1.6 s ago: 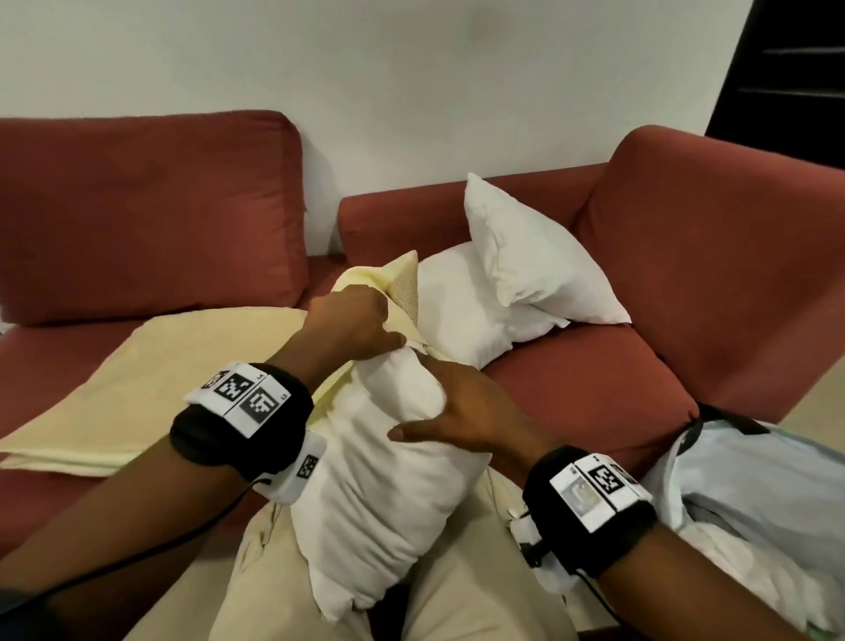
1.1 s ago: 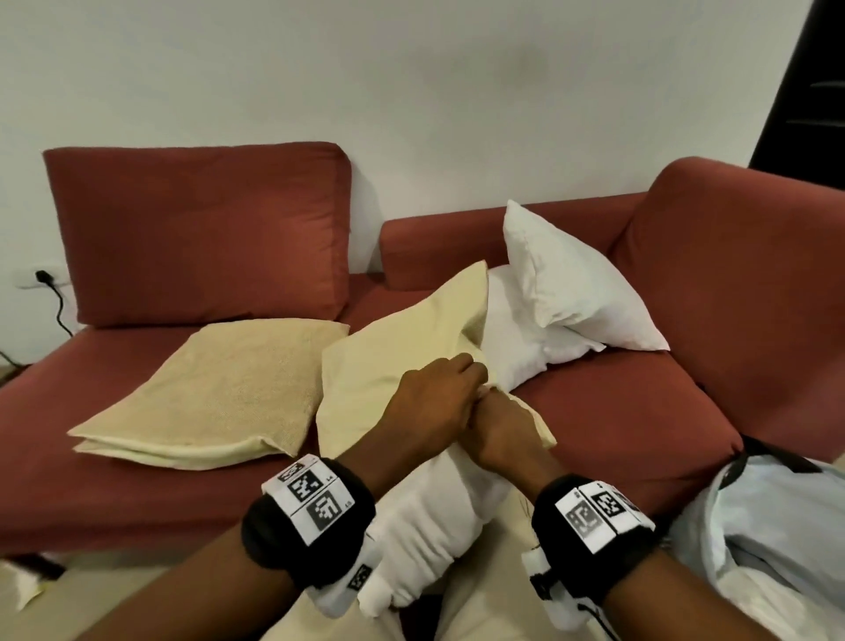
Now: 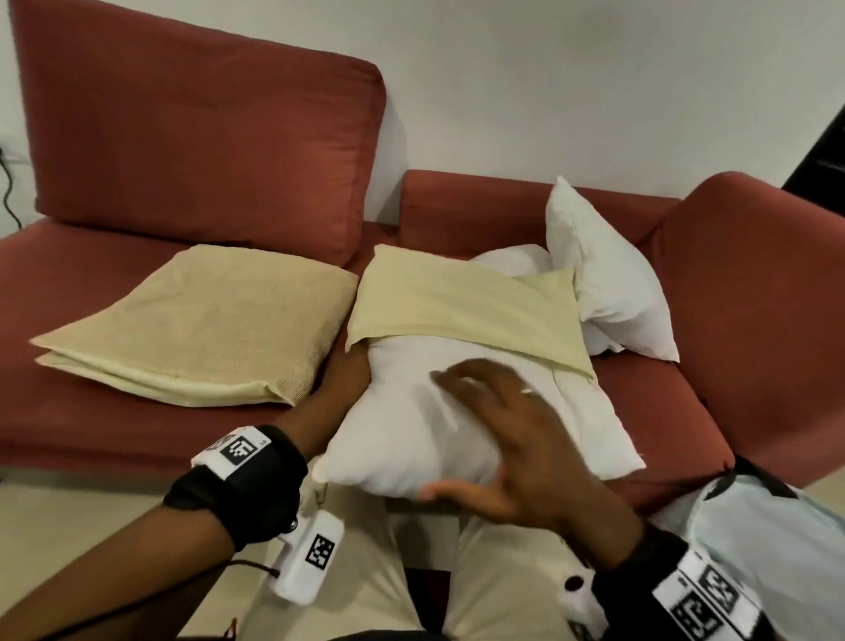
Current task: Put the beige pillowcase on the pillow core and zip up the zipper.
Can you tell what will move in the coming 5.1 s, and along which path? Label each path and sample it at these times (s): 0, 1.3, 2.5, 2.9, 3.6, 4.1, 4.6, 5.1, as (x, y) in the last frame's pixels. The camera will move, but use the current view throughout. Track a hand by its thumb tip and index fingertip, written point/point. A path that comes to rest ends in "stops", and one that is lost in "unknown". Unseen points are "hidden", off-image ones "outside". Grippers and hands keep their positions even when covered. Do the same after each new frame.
white pillow core: (442, 416) (397, 367) (504, 430) (469, 430) (477, 355) (496, 437) (519, 451) (521, 453)
beige pillowcase: (469, 307) (469, 306) (454, 344) (457, 337) (446, 293) (458, 348) (460, 357) (460, 358)
left hand: (347, 339)/(358, 347) (383, 434)/(370, 429) (384, 446)/(344, 444) (461, 453)/(455, 386) (445, 362)/(436, 307) (456, 458)/(507, 399) (514, 448)/(539, 411) (491, 456)/(539, 421)
right hand: (426, 468)/(451, 363) (394, 417)/(400, 323) (418, 470)/(386, 420) (482, 412)/(460, 374) (454, 460)/(457, 417) (519, 499)/(524, 474) (545, 496)/(562, 474) (555, 483)/(577, 457)

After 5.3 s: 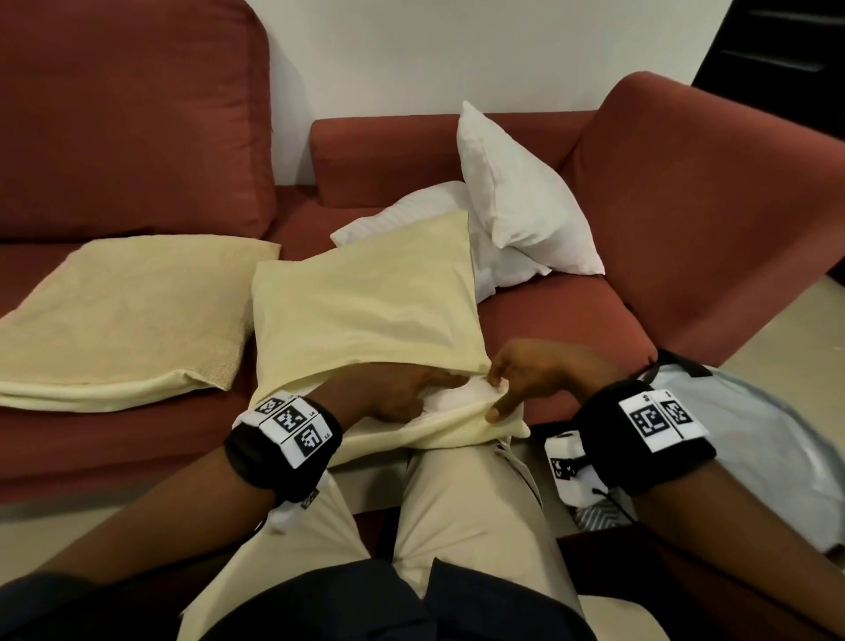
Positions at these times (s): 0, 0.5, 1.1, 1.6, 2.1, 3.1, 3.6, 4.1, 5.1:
white pillow core: (456, 395) (454, 379) (401, 383) (408, 362) (409, 352) (318, 401) (310, 405) (250, 381) (389, 375)
beige pillowcase: (374, 317) (366, 314) (355, 322) (352, 314) (347, 311) (331, 333) (332, 333) (333, 325) (333, 335)
left hand: (425, 405)/(461, 369) (422, 406)/(444, 369) (258, 467)/(232, 452) (275, 416)/(260, 390) (262, 397)/(246, 393) (238, 423)/(203, 447) (230, 445)/(211, 450) (232, 408)/(211, 431) (224, 408)/(224, 424)
right hand: (484, 421)/(491, 393) (466, 410)/(464, 355) (301, 459)/(294, 426) (288, 376)/(301, 383) (285, 379)/(280, 378) (269, 387)/(253, 384) (244, 405)/(241, 398) (271, 382)/(262, 379) (233, 424)/(228, 406)

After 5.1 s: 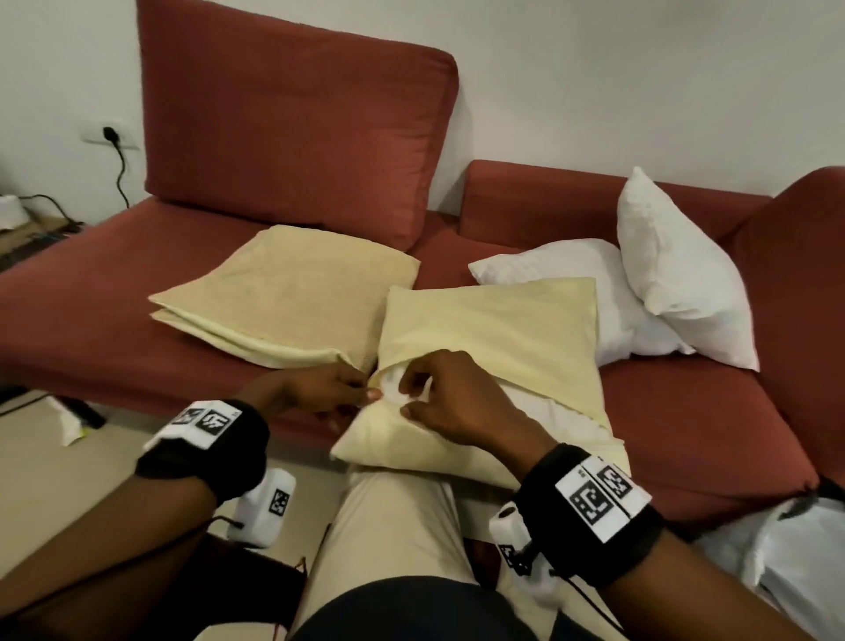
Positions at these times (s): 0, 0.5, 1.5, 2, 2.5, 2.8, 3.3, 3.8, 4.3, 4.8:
white pillow core: (541, 412) (512, 408) (514, 406) (592, 432) hidden hidden hidden hidden hidden hidden
beige pillowcase: (495, 359) (482, 362) (487, 358) (479, 374) (505, 380) (538, 381) (538, 389) (526, 339) (470, 197) (477, 222)
left hand: (380, 395)/(372, 409) (363, 401)/(351, 411) (382, 394)/(378, 390) (368, 399)/(368, 384) (445, 397)/(430, 384) (510, 412)/(482, 392) (509, 390)/(478, 395) (478, 273)/(457, 289) (412, 210)/(385, 133) (461, 318)/(439, 267)
right hand: (400, 413)/(399, 396) (372, 415)/(376, 394) (388, 371)/(392, 384) (483, 379)/(497, 400) (582, 401)/(598, 414) (610, 411)/(624, 423) (606, 443)/(631, 467) (601, 324)/(588, 332) (550, 68)/(541, 70) (492, 312)/(493, 248)

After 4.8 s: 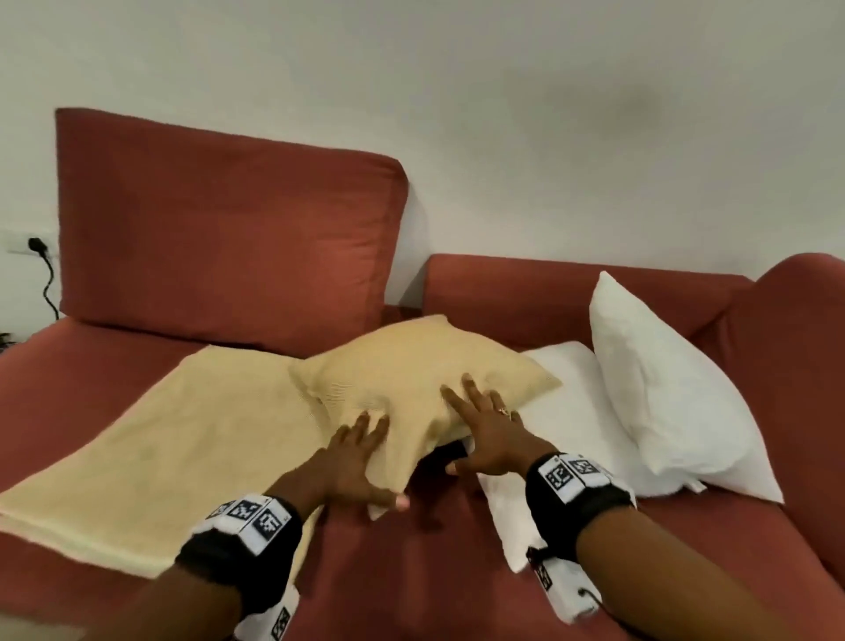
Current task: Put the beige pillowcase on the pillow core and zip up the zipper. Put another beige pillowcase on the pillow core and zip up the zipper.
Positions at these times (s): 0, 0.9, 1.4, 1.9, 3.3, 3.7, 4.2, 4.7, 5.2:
beige pillowcase: (416, 383) (425, 373) (330, 382) stops
white pillow core: (568, 423) (570, 569) outside outside outside outside outside outside outside
beige pillowcase: (172, 449) (172, 449) (172, 449) (193, 479) (173, 573) (424, 287) (456, 422) (459, 426) (475, 459)
left hand: (406, 507)/(383, 413) (495, 446)/(438, 408) (409, 600)/(387, 619) (275, 634)/(273, 592) (82, 102)/(49, 230) (291, 322)/(309, 295) (382, 498)/(380, 485) (334, 472)/(336, 459) (396, 553)/(361, 482)
right hand: (450, 476)/(446, 386) outside/(608, 605) outside outside/(392, 554) (425, 404)/(448, 399) (402, 146)/(472, 31) (389, 492)/(380, 453) (478, 624)/(484, 521) outside/(520, 564)

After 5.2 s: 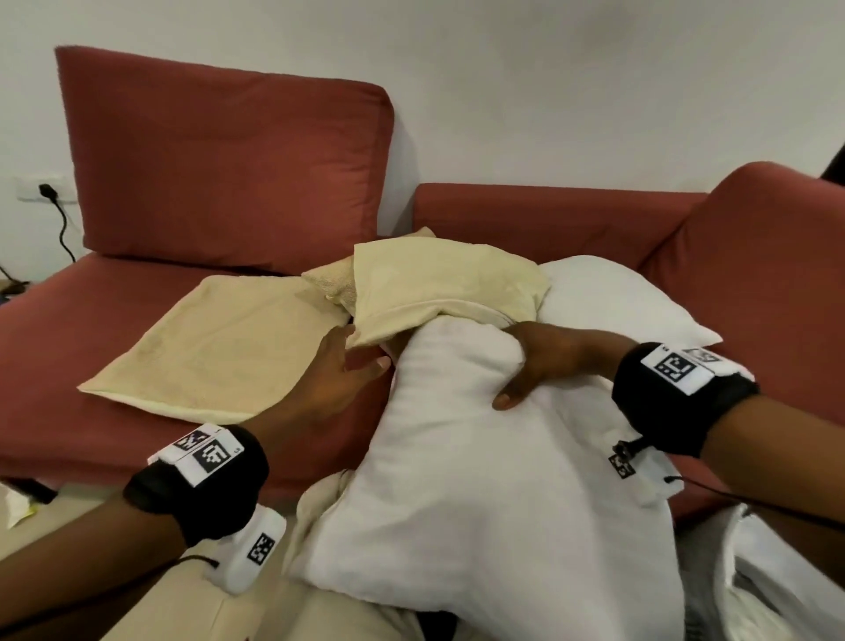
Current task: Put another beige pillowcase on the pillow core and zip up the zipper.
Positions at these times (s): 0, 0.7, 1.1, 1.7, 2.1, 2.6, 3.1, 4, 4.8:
white pillow core: (495, 482) (692, 443) (642, 488) (636, 495) (669, 513) (630, 467) (612, 479) (608, 432) (558, 417)
beige pillowcase: (442, 284) (463, 323) (463, 323) (463, 323) (463, 323) (463, 323) (463, 323) (451, 295) (440, 292)
left hand: (390, 358)/(363, 322) (522, 553)/(529, 388) (486, 554)/(552, 461) (519, 475)/(548, 386) (491, 442)/(494, 431) (486, 421)/(479, 415) (508, 403)/(502, 355) (407, 351)/(443, 295) (414, 367)/(419, 339)
right hand: (500, 412)/(478, 362) (676, 369)/(647, 317) (605, 420)/(611, 360) (591, 460)/(571, 418) (537, 557)/(542, 400) (518, 534)/(507, 391) (548, 487)/(532, 382) (548, 439)/(503, 332) (514, 444)/(463, 358)

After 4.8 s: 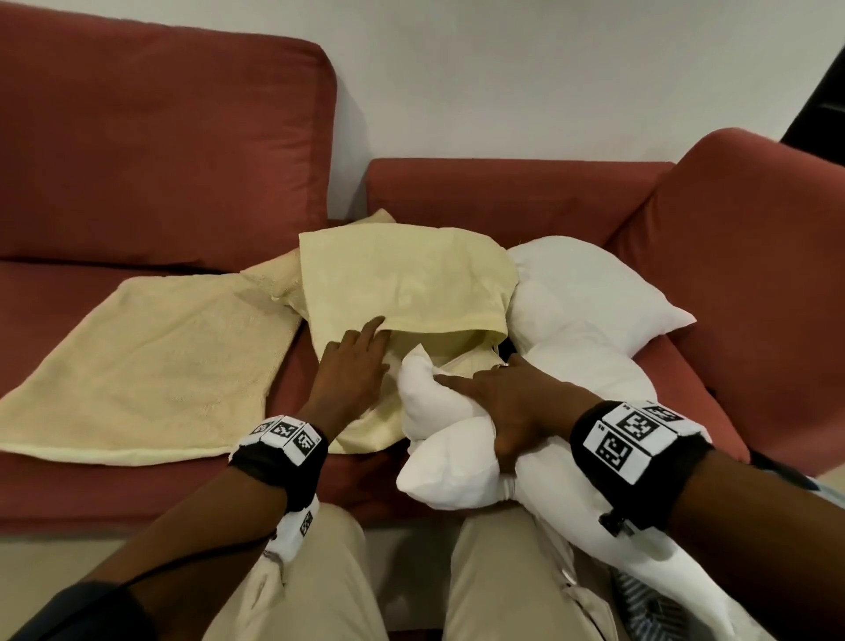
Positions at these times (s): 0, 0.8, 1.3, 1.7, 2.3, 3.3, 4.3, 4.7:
white pillow core: (548, 449) (530, 489) (477, 540) (456, 578) (459, 475) (400, 407) (465, 411) (473, 473)
beige pillowcase: (400, 301) (437, 371) (404, 422) (422, 420) (386, 444) (286, 498) (237, 598) (295, 557)
left hand: (378, 378)/(381, 344) (463, 378)/(504, 278) (391, 456)/(472, 384) (332, 486)/(400, 427) (318, 438)/(330, 417) (311, 489)/(331, 436) (349, 545)/(320, 516) (323, 559)/(290, 539)
right hand: (494, 466)/(433, 370) (470, 354)/(543, 282) (433, 412)/(445, 387) (493, 599)/(478, 447) (423, 467)/(395, 404) (405, 398)/(392, 329) (376, 451)/(360, 420) (356, 559)/(319, 479)

